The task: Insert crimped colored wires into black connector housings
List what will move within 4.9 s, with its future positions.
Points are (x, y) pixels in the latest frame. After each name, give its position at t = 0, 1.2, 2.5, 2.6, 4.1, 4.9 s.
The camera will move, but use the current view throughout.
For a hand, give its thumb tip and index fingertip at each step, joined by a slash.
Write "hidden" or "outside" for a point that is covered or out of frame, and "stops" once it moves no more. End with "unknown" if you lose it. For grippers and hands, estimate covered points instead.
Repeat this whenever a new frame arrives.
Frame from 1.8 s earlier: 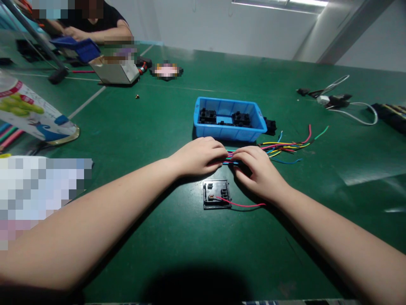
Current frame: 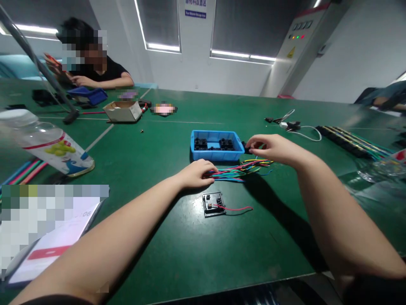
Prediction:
right hand: (248, 155)/(242, 153) (255, 155)/(251, 154) (258, 168)/(254, 166) (258, 169)/(255, 166) (267, 164)/(264, 165) (265, 155)/(264, 157)

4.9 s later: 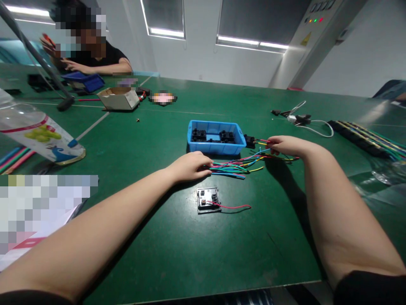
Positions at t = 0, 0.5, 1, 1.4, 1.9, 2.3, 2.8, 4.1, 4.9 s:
bundle of colored wires: (235, 167) (234, 167) (234, 167) (234, 167) (232, 166) (234, 165) (233, 166) (221, 167) (229, 164)
left hand: (210, 173)/(213, 168) (210, 173)/(213, 168) (210, 173)/(212, 168) (211, 173)/(213, 168) (211, 174)/(212, 169) (210, 173)/(212, 169) (203, 162)/(209, 160) (203, 161)/(209, 162) (195, 157)/(199, 159)
right hand: (267, 149)/(267, 151) (283, 123)/(278, 127) (266, 156)/(268, 152) (263, 133)/(264, 137) (235, 152)/(229, 153) (283, 157)/(277, 156) (290, 143)/(288, 143) (227, 162)/(226, 164) (211, 174)/(210, 157)

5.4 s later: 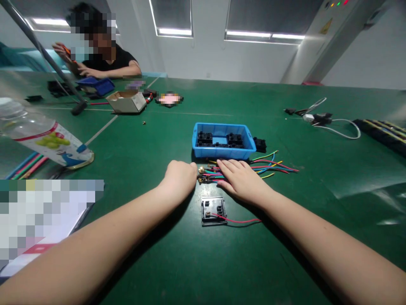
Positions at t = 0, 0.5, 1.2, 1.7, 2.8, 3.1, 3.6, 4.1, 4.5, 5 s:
left hand: (190, 170)/(188, 174) (204, 172)/(199, 174) (202, 167)/(200, 167) (211, 164)/(204, 169) (209, 167)/(210, 161) (209, 166)/(208, 166) (207, 166)/(210, 165) (208, 164)/(209, 163) (209, 166)/(209, 165) (204, 166)/(210, 164)
right hand: (216, 182)/(216, 162) (217, 183)/(215, 163) (216, 184)/(216, 164) (217, 184)/(214, 163) (222, 179)/(219, 173) (222, 179)/(217, 170) (222, 179)/(218, 170) (222, 179)/(219, 176) (222, 179)/(217, 170) (222, 180)/(220, 175)

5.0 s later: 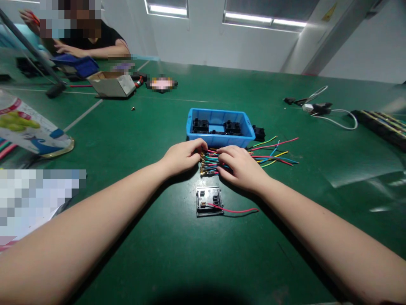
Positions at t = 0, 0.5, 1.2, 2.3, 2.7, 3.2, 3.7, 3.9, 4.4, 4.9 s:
right hand: (218, 168)/(217, 163) (217, 168)/(213, 157) (217, 168)/(214, 161) (218, 168)/(219, 166) (218, 168)/(222, 167) (219, 168)/(223, 168) (219, 166)/(217, 160) (219, 166)/(217, 160) (219, 166)/(219, 164) (219, 167)/(218, 164)

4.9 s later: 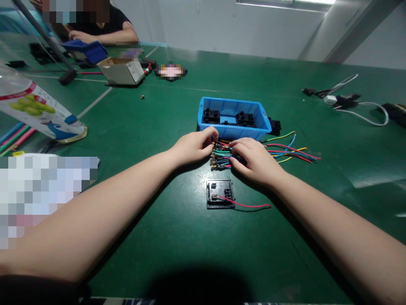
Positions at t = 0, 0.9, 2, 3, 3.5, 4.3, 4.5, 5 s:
long red crimped wire: hidden (273, 143) (237, 142) (255, 165) (268, 175) (273, 187) (273, 186) (267, 186)
left hand: (212, 147)/(216, 144) (215, 148)/(217, 143) (201, 134)/(199, 139) (210, 144)/(206, 150) (222, 169)/(221, 172) (218, 179)/(210, 184) (218, 179)/(211, 185) (211, 179)/(208, 187)
right hand: (231, 160)/(230, 157) (231, 160)/(226, 154) (244, 154)/(229, 140) (237, 160)/(233, 159) (228, 170)/(221, 170) (227, 188)/(239, 192) (230, 191)/(243, 194) (230, 185)/(244, 193)

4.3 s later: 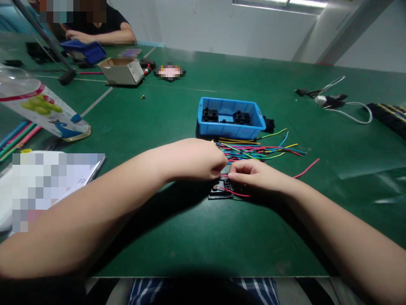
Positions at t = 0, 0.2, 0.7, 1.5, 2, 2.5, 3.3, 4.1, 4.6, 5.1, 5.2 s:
right hand: (226, 178)/(237, 183) (229, 181)/(240, 184) (229, 176)/(241, 184) (228, 179)/(242, 185) (228, 178)/(241, 184) (226, 179)/(245, 183) stops

